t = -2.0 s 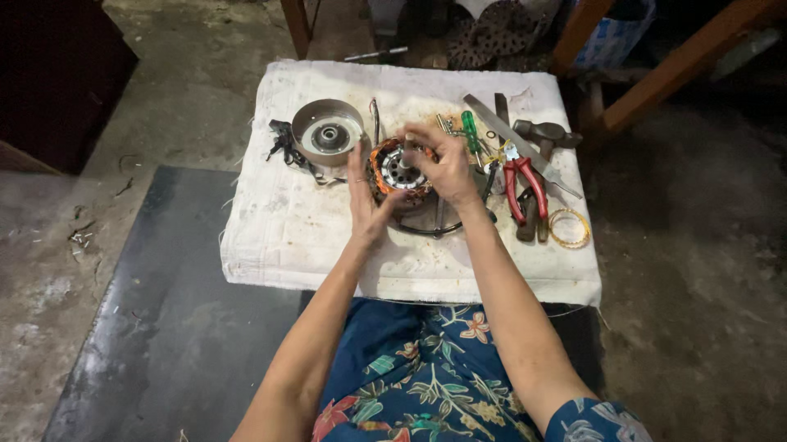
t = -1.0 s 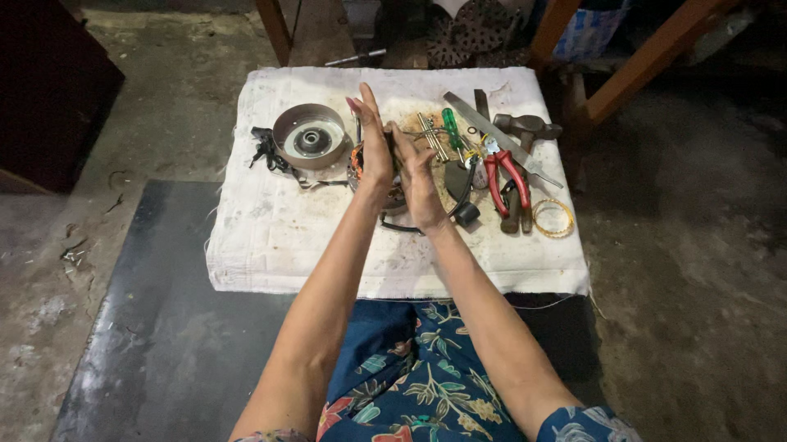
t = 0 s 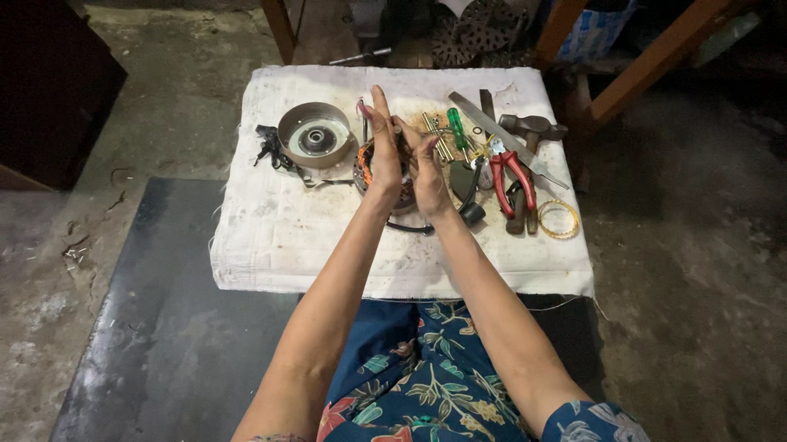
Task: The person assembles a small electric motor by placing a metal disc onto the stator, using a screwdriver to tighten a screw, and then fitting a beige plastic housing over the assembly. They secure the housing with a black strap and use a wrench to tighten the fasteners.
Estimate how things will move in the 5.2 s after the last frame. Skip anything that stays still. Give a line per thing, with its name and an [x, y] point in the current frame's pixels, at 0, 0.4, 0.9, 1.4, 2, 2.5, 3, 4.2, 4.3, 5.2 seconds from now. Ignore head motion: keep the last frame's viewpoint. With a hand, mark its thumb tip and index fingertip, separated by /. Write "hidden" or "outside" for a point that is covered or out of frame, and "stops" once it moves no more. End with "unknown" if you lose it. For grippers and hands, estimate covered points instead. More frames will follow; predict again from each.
left hand: [364, 117]/[372, 92] [358, 84]/[364, 58] [358, 97]/[361, 68] [365, 106]/[366, 78] [359, 66]/[365, 41] [324, 155]/[329, 136] [359, 164]/[358, 147] stops
right hand: [435, 141]/[399, 119] [449, 159]/[401, 145] [443, 125]/[402, 105] [432, 137]/[394, 117] [491, 142]/[440, 132] [442, 153]/[431, 142] [432, 172]/[433, 154] [388, 196]/[419, 122] [388, 202]/[412, 120] [383, 207]/[399, 108]

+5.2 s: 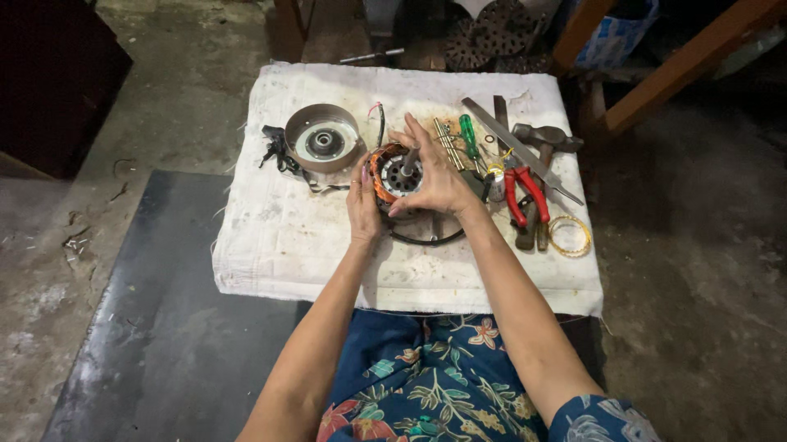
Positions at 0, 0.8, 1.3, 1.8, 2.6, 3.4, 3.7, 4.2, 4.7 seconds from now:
open electric motor with copper windings and rotor shaft: [400, 177] [400, 176] [403, 180] [405, 180] [410, 179] [405, 175] [409, 178] [384, 169] [377, 166]
round beige motor housing cover: [322, 138] [322, 138] [322, 138] [322, 138] [328, 139] [327, 119] [346, 125] [440, 187] [416, 174]
left hand: [364, 171]/[369, 154] [370, 174]/[375, 152] [381, 174]/[373, 152] [369, 173]/[354, 146] [323, 143]/[318, 165] [338, 160]/[307, 130] [351, 181]/[345, 151] [420, 240]/[426, 197] [408, 216]/[415, 186]
right hand: [391, 216]/[412, 115] [387, 207]/[407, 121] [391, 213]/[416, 122] [414, 196]/[453, 136] [432, 191]/[444, 141] [392, 218]/[435, 145] [391, 219]/[436, 145] [407, 223]/[425, 181] [439, 219]/[439, 204]

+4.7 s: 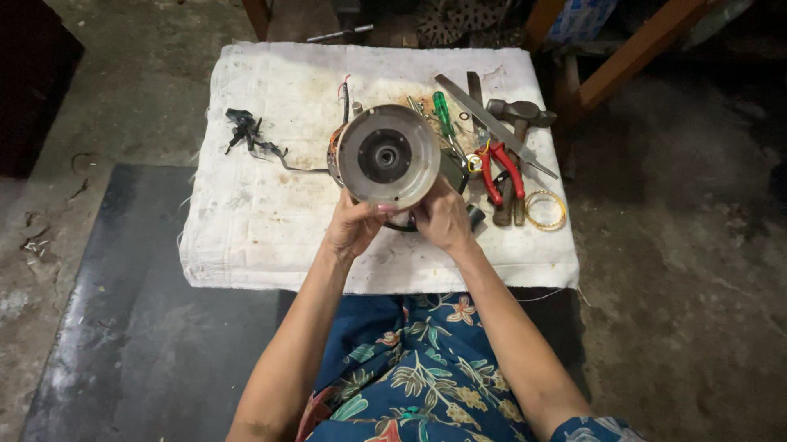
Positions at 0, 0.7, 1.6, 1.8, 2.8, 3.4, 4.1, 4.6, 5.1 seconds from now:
round beige motor housing cover: [387, 157] [388, 181] [392, 190] [394, 188] [394, 186] [406, 142] [407, 133] [406, 133] [403, 138]
green-handled screwdriver: [443, 114] [441, 106] [504, 78] [513, 145] [430, 192] [454, 175] [450, 176] [443, 174] [469, 162]
left hand: [382, 202]/[388, 171] [369, 229]/[378, 198] [375, 240]/[385, 197] [381, 239]/[386, 195] [381, 237]/[386, 191] [388, 196]/[400, 162] [393, 184]/[401, 162] [388, 181]/[398, 152] [393, 179]/[397, 166]
right hand: [417, 204]/[416, 189] [450, 121]/[446, 114] [496, 73]/[511, 67] [501, 137]/[516, 127] [422, 193]/[435, 178] [444, 176]/[464, 159] [439, 179]/[459, 165] [433, 177]/[453, 161] [465, 162]/[478, 151]

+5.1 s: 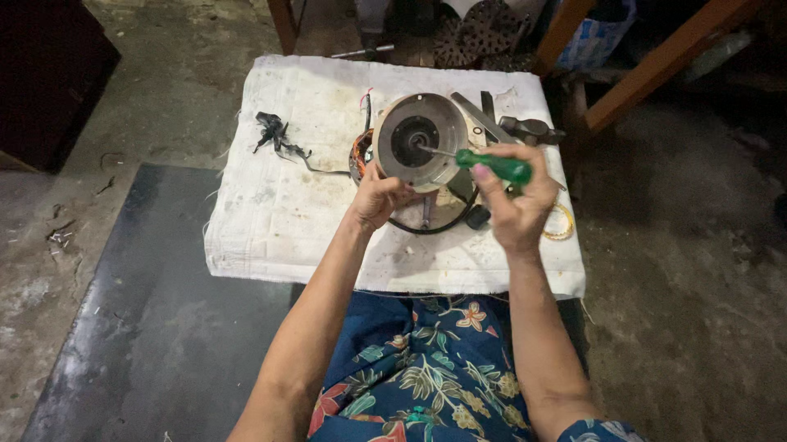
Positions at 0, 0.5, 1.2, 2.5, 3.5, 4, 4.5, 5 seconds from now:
round beige motor housing cover: [421, 142] [414, 149] [414, 158] [410, 160] [410, 169] [413, 168] [397, 161] [389, 184]
green-handled screwdriver: [487, 163] [552, 178] [466, 182] [478, 187] [484, 186] [477, 183] [571, 169] [493, 144]
left hand: [409, 181]/[413, 169] [396, 197]/[411, 158] [400, 204]/[412, 175] [399, 210]/[410, 171] [395, 216]/[398, 169] [399, 214]/[404, 176] [386, 212]/[398, 188] [345, 198]/[381, 182]
right hand: [482, 164]/[495, 154] [548, 178]/[570, 167] [461, 183]/[475, 170] [473, 187]/[492, 176] [479, 179]/[493, 171] [471, 179]/[489, 171] [563, 159]/[577, 155] [487, 147]/[494, 137]

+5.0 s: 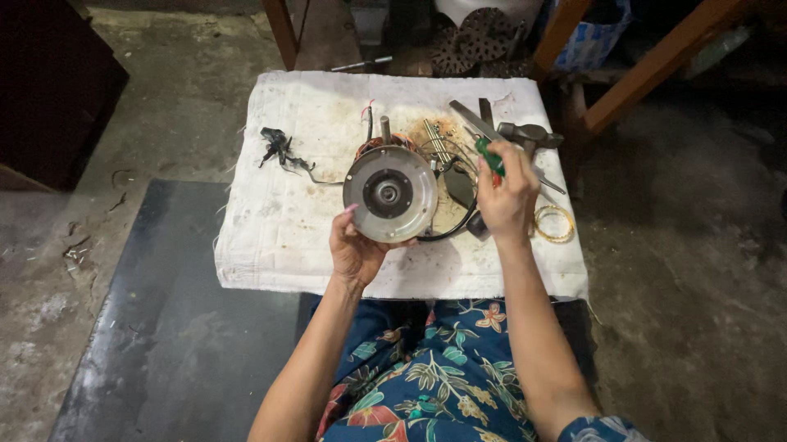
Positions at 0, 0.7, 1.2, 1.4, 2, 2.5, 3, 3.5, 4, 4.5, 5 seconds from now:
open electric motor with copper windings and rotor shaft: [384, 144] [384, 144] [384, 144] [384, 144] [384, 144] [380, 157] [354, 158] [357, 163] stops
round beige motor housing cover: [390, 194] [406, 204] [428, 216] [432, 207] [460, 161] [430, 107] [396, 134] [395, 138] stops
left hand: [348, 209]/[382, 193] [374, 219]/[393, 210] [392, 215]/[413, 203] [394, 189]/[408, 188] [327, 153]/[323, 143] [352, 167]/[355, 153] [347, 160]/[360, 146] stops
right hand: [483, 155]/[489, 145] [491, 150]/[498, 137] [488, 174]/[438, 183] [499, 184]/[435, 183] [505, 170]/[476, 142] [442, 143]/[442, 78] [400, 186]/[402, 83] [400, 189]/[396, 86] [409, 189]/[390, 93] stops

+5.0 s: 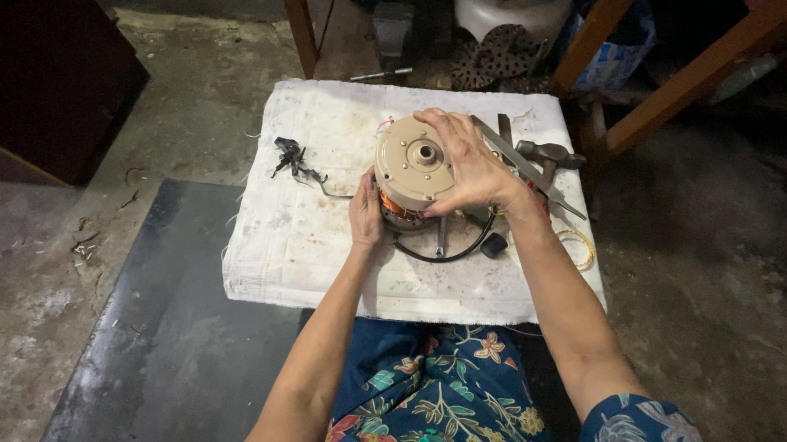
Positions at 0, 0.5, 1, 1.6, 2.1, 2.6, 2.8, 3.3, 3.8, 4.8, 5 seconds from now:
open electric motor with copper windings and rotor shaft: [400, 209] [400, 209] [401, 209] [401, 212] [414, 191] [414, 190] [410, 193] [400, 215] stops
round beige motor housing cover: [419, 161] [422, 160] [420, 161] [418, 163] [476, 123] [472, 122] [433, 144] [417, 161] stops
right hand: [430, 213]/[417, 115] [434, 214]/[422, 116] [427, 214]/[422, 113] [425, 214]/[421, 114] [526, 130]/[485, 109] [511, 130]/[474, 106] [438, 199]/[439, 112] [415, 216]/[427, 121] [425, 212]/[427, 119] [422, 221]/[406, 142] [423, 221]/[405, 144]

